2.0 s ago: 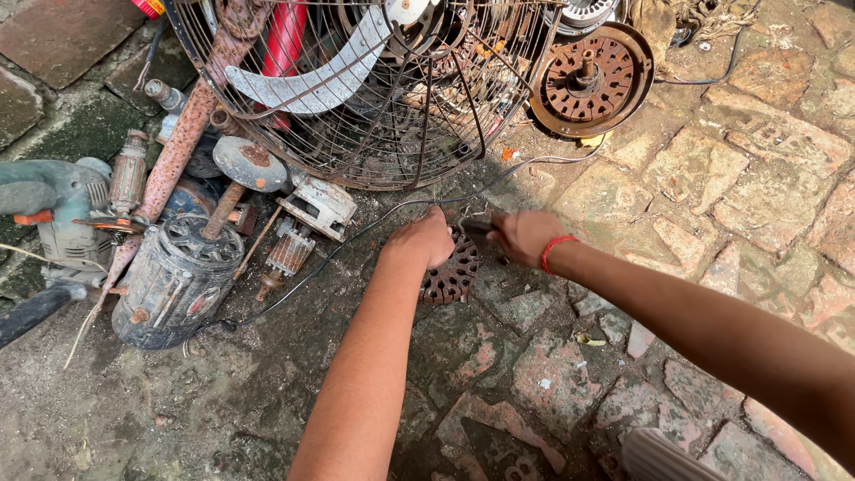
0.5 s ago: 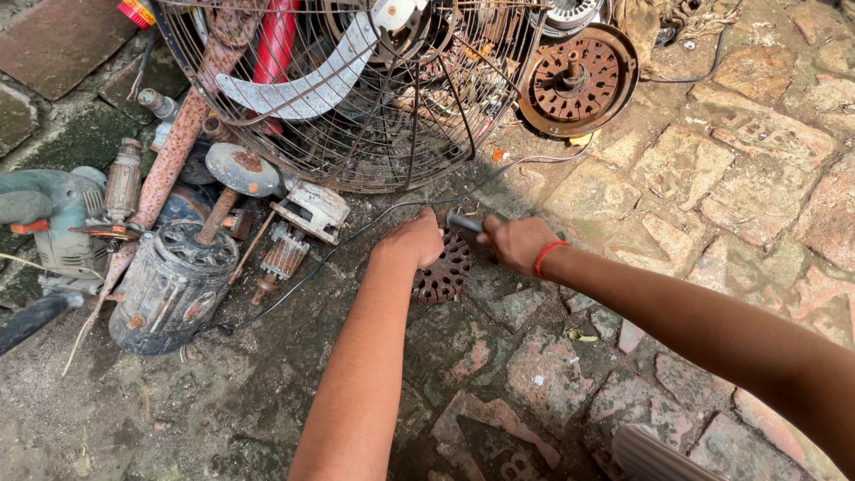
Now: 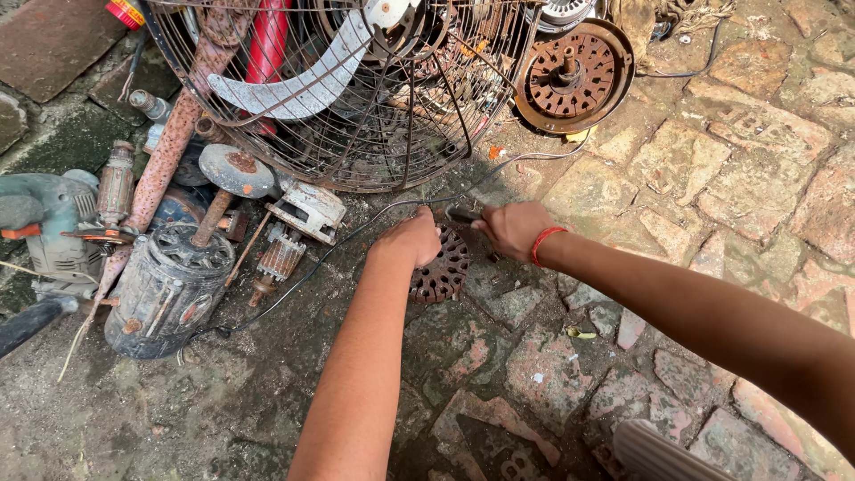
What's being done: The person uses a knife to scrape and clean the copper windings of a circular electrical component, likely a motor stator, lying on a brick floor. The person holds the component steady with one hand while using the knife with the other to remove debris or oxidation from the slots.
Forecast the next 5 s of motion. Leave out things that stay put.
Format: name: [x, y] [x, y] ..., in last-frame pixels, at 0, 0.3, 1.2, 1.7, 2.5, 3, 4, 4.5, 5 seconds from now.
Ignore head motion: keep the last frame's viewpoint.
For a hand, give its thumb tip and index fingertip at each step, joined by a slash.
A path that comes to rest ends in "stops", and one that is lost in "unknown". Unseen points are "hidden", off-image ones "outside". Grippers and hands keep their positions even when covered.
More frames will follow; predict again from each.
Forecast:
dark metal knife blade: [466, 216] [468, 186] [468, 217] [473, 172] [451, 230] [463, 222] [487, 204] [458, 194] hidden
left hand: [425, 243]/[419, 207] [422, 244]/[421, 205] [421, 246]/[420, 206] [420, 251]/[419, 207] [425, 249]/[424, 208] [424, 253]/[417, 210] [439, 242]/[425, 219] [443, 235]/[432, 243] [426, 240]/[440, 234]
right hand: [476, 230]/[501, 231] [470, 212]/[492, 220] [479, 221]/[489, 213] [463, 179]/[475, 198] [469, 235]/[461, 228] [481, 253]/[473, 241] [491, 220]/[497, 217] [464, 203]/[475, 199] [465, 198]/[469, 195]

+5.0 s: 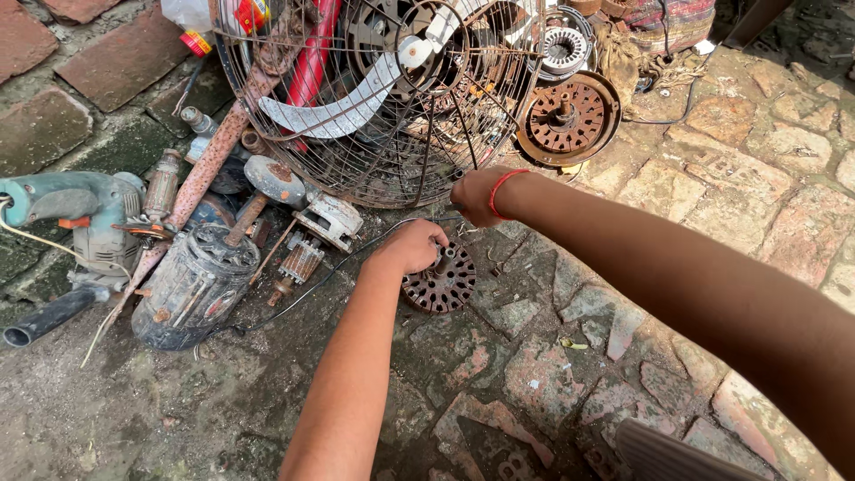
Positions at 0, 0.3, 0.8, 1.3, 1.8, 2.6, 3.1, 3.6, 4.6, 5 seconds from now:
dark metal knife blade: hidden hidden hidden hidden [468, 252] [461, 271] [459, 254] [468, 266] [467, 278] [474, 273]
left hand: [432, 250]/[444, 246] [449, 272]/[454, 250] [428, 256]/[431, 258] [440, 260]/[424, 263] [438, 248]/[421, 250] [453, 242]/[433, 253] stops
right hand: [469, 213]/[472, 211] [483, 217]/[486, 215] [484, 219]/[489, 216] [485, 219]/[487, 216] [476, 262]/[480, 257] [468, 285]/[474, 272] [483, 258]/[478, 257] [466, 265]/[477, 250] [480, 280]/[489, 276] [485, 278]/[497, 274]

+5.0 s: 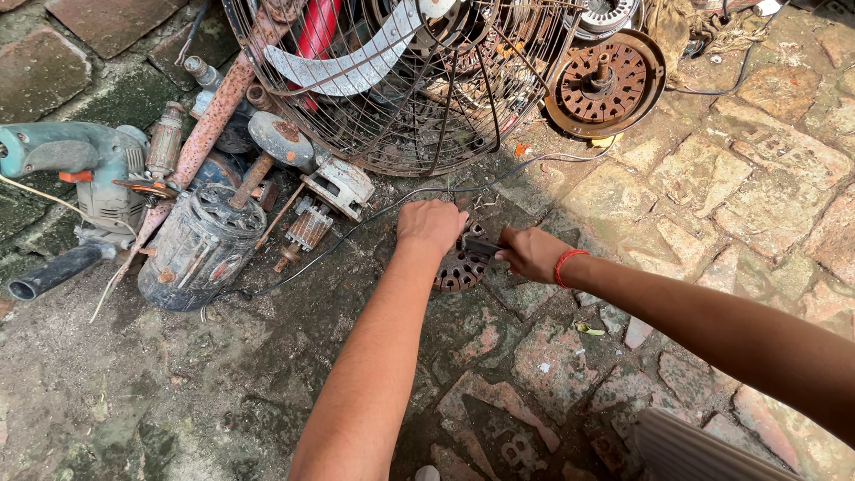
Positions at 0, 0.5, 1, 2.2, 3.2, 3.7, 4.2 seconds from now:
rusty slotted motor stator: [458, 257] [460, 259] [457, 259] [456, 254] [452, 225] [477, 241] [453, 256]
dark metal knife blade: [484, 249] [485, 235] [470, 247] [483, 234] [476, 166] [503, 123] [483, 156]
left hand: [466, 214]/[443, 229] [463, 212]/[445, 222] [461, 214]/[446, 223] [461, 207]/[439, 218] [426, 256]/[432, 231] [463, 216]/[458, 211] [448, 233]/[440, 232]
right hand: [496, 255]/[508, 252] [498, 241]/[513, 241] [489, 251]/[499, 244] [502, 234]/[512, 227] [494, 166]/[504, 165] [520, 128]/[529, 149] [500, 157]/[511, 175]

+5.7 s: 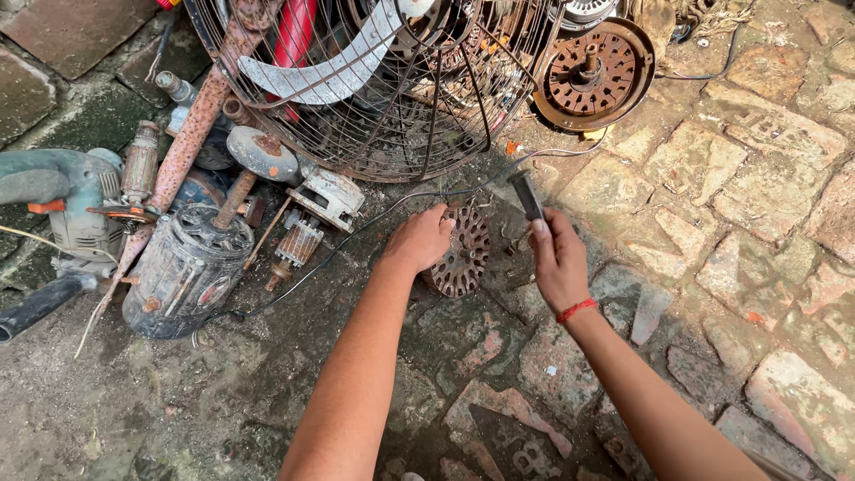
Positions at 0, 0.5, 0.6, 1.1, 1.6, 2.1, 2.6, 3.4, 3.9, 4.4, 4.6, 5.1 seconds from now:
rusty slotted motor stator: [457, 251] [458, 257] [459, 255] [458, 255] [454, 257] [456, 255] [453, 256] [456, 258] [458, 230] [455, 237] [456, 251] [448, 250]
dark metal knife blade: [528, 198] [488, 251] [497, 227] [507, 219] [486, 243] [529, 218] [481, 255] [474, 237] [477, 212] [473, 219] [474, 220] [478, 245]
left hand: [449, 223]/[439, 204] [451, 229]/[441, 209] [449, 227]/[441, 207] [449, 228]/[441, 212] [445, 229]/[440, 214] [447, 227]/[439, 208] [446, 228]/[439, 208] [450, 230]/[440, 208] [451, 204]/[442, 179] [447, 205]/[436, 196] [444, 222]/[432, 209] [439, 225]/[426, 206]
right hand: [530, 230]/[526, 227] [507, 253]/[509, 249] [517, 240]/[516, 236] [505, 250]/[504, 249] [503, 253]/[507, 251] [517, 246]/[517, 249] [496, 261]/[505, 261] [492, 243]/[506, 234] [495, 218]/[509, 210] [486, 225]/[500, 221] [485, 222]/[504, 221] [496, 254]/[505, 246]

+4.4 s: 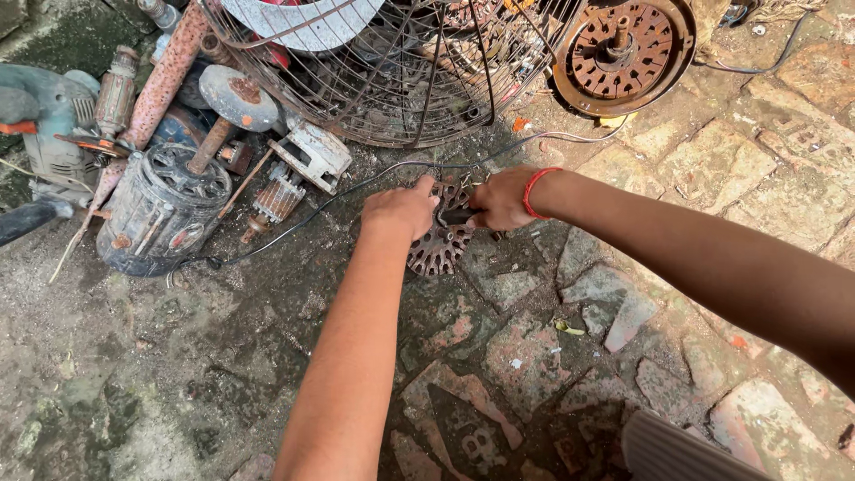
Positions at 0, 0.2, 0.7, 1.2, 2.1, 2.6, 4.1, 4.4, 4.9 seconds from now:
rusty slotted motor stator: [440, 232] [439, 247] [432, 245] [431, 248] [386, 230] [396, 226] [389, 227] stops
dark metal knife blade: [458, 216] [459, 218] [462, 243] [461, 244] [420, 222] [408, 229] [407, 232] [411, 214] [421, 198]
left hand: [433, 199]/[425, 187] [428, 216]/[419, 201] [424, 219]/[414, 196] [424, 232]/[401, 198] [364, 225]/[355, 185] [356, 220]/[362, 179] [348, 228]/[358, 179] stops
right hand: [470, 224]/[487, 220] [469, 222]/[491, 222] [480, 255]/[491, 246] [480, 252]/[491, 244] [435, 232]/[449, 229] [419, 238]/[434, 235] [416, 234]/[433, 242] [427, 223]/[430, 232] [431, 223]/[435, 227]

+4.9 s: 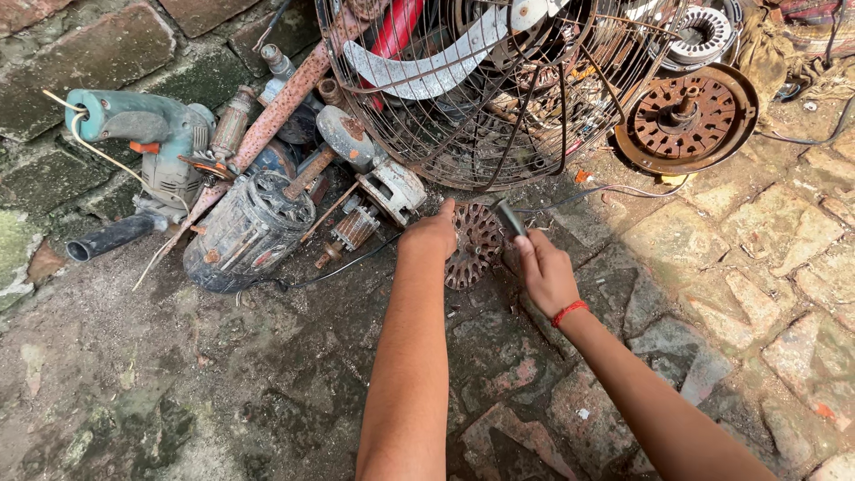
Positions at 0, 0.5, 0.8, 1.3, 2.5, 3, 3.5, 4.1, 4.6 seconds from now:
dark metal knife blade: [510, 220] [489, 244] [523, 216] [505, 227] [513, 213] [503, 234] [533, 206] [516, 202] [491, 230]
right hand: [519, 244]/[519, 250] [505, 248]/[514, 259] [514, 238]/[520, 250] [512, 237]/[523, 256] [513, 230]/[518, 255] [511, 243]/[521, 261] [517, 233]/[523, 251] [516, 225]/[524, 245] [506, 235]/[517, 252]

